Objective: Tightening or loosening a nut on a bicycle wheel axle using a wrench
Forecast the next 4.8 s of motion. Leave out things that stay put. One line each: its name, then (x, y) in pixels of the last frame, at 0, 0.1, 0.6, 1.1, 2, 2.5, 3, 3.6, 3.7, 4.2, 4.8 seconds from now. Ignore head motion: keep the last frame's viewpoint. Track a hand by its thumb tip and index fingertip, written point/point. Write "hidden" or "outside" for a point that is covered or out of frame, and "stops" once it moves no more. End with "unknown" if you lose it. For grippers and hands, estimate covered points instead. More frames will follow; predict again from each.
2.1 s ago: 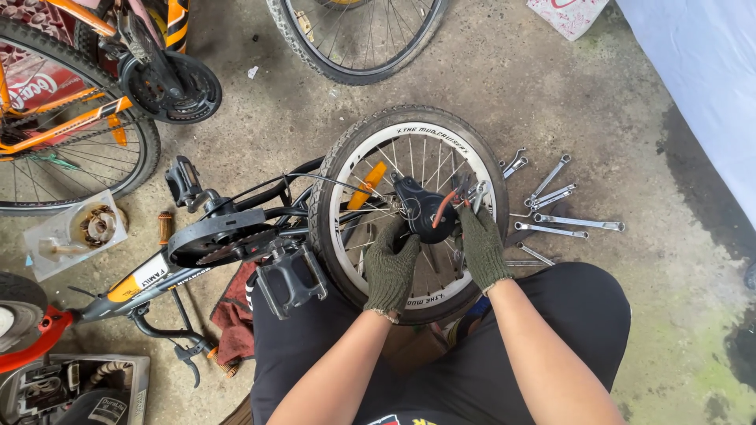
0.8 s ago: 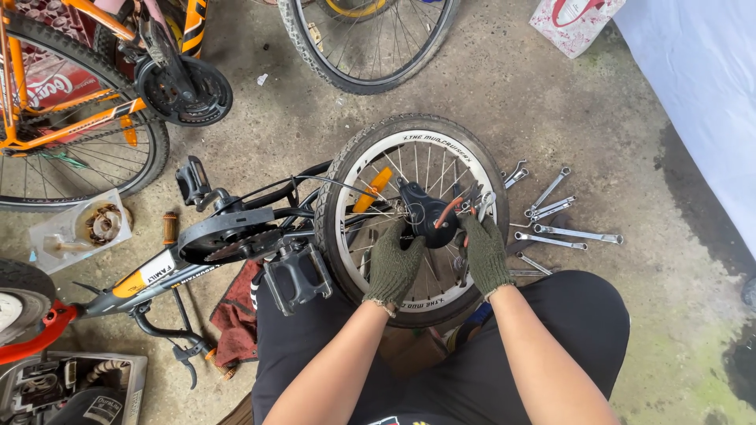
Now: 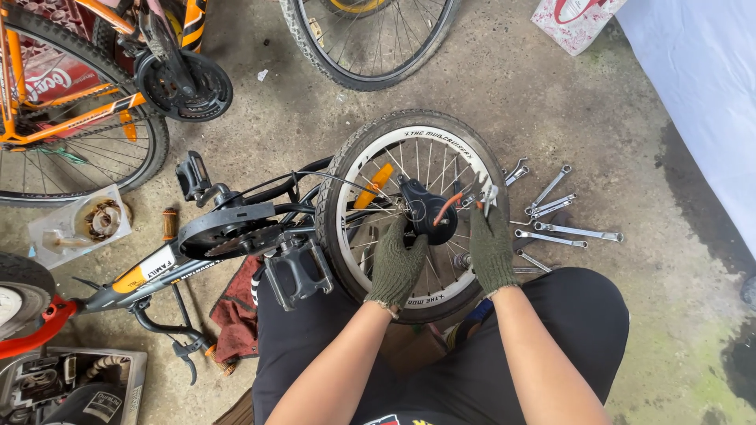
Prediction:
orange-handled pliers: (458, 198) (469, 195) (448, 243) (445, 239) (449, 242) (422, 216) (456, 254) (447, 251) (446, 252) (451, 250) (452, 250)
silver wrench: (489, 196) (499, 198) (469, 239) (463, 235) (489, 212) (452, 221) (450, 227) stops
left hand: (425, 236)/(412, 220) (425, 237)/(409, 217) (441, 253)/(445, 249) (438, 243)/(444, 249) (449, 243)/(452, 232) (413, 224)/(427, 213) (447, 247)/(464, 251) (432, 239)/(452, 255) (431, 240)/(453, 251) (434, 237)/(456, 254) (439, 230)/(459, 245)
right hand: (475, 211)/(469, 207) (485, 206)/(478, 206) (467, 260)/(462, 245) (460, 259)/(453, 247) (486, 224)/(481, 213) (458, 238)/(459, 222) (458, 246)/(457, 234) (454, 243)/(453, 226) (454, 245)/(453, 227) (455, 242)/(454, 224) (461, 244)/(454, 223)

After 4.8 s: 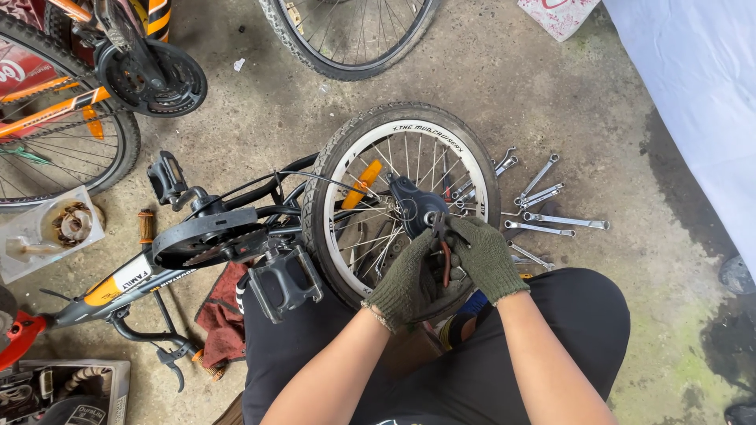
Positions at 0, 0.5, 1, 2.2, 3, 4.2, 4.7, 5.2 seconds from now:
silver wrench: (445, 222) (448, 223) (454, 224) (459, 216) (457, 237) (458, 222) (459, 236) (457, 236)
left hand: (430, 225)/(450, 240) (436, 229)/(446, 254) (439, 227)/(450, 253) (442, 232)/(455, 253) (441, 231)/(454, 256) stops
right hand: (452, 239)/(445, 217) (453, 251)/(453, 224) (468, 239)/(460, 222) (472, 215)/(469, 200) (468, 258)/(463, 234) (468, 229)/(464, 213) (462, 261)/(463, 236) (461, 260)/(467, 236)

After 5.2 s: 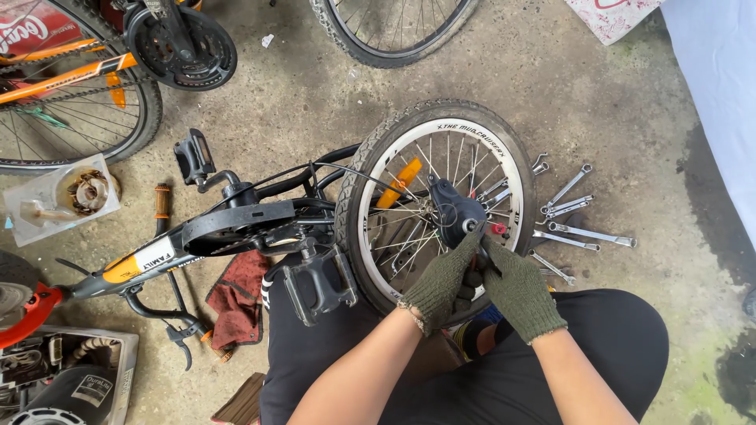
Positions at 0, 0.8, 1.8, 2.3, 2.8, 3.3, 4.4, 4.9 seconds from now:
right hand: (481, 263)/(490, 238) (496, 247)/(487, 231) (495, 249)/(487, 232) (487, 263)/(488, 237) (485, 267)/(488, 243) (497, 242)/(488, 230) (485, 262)/(483, 240) (496, 245)/(491, 231)

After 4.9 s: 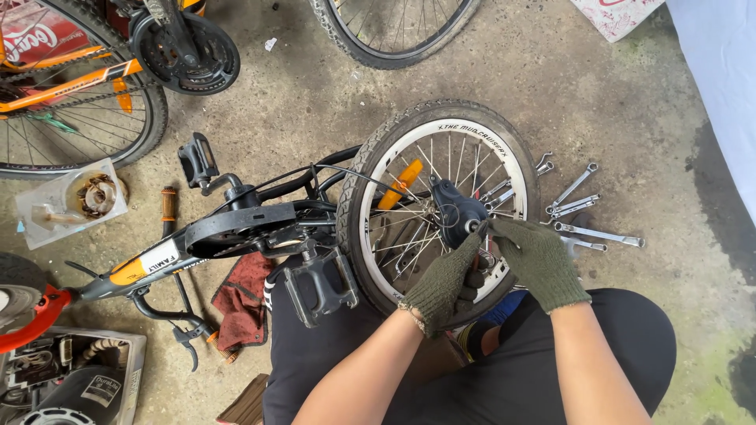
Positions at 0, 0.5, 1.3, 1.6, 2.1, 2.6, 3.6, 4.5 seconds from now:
orange-handled pliers: (482, 253) (482, 252) (474, 247) (478, 249) (480, 241) (554, 229) hidden hidden
silver wrench: (488, 228) (484, 237) (493, 228) (499, 218) (524, 238) (586, 225) (568, 264) hidden
small white-rimmed bicycle wheel: (438, 214) (438, 214) (438, 214) (438, 214) (438, 214) (436, 209) (426, 204) (430, 213)
left hand: (474, 235)/(485, 265) (478, 236)/(485, 264) (488, 244)/(487, 262) (486, 252)/(487, 256) (499, 267)/(500, 263) (440, 247)/(418, 217) (433, 248)/(422, 228) (427, 252)/(428, 222)
right hand: (495, 241)/(491, 227) (481, 263)/(484, 239) (498, 229)/(497, 221) (501, 229)/(502, 218) (500, 251)/(494, 248) (570, 213)/(556, 226) (541, 227)/(532, 238) (521, 224)/(525, 227)

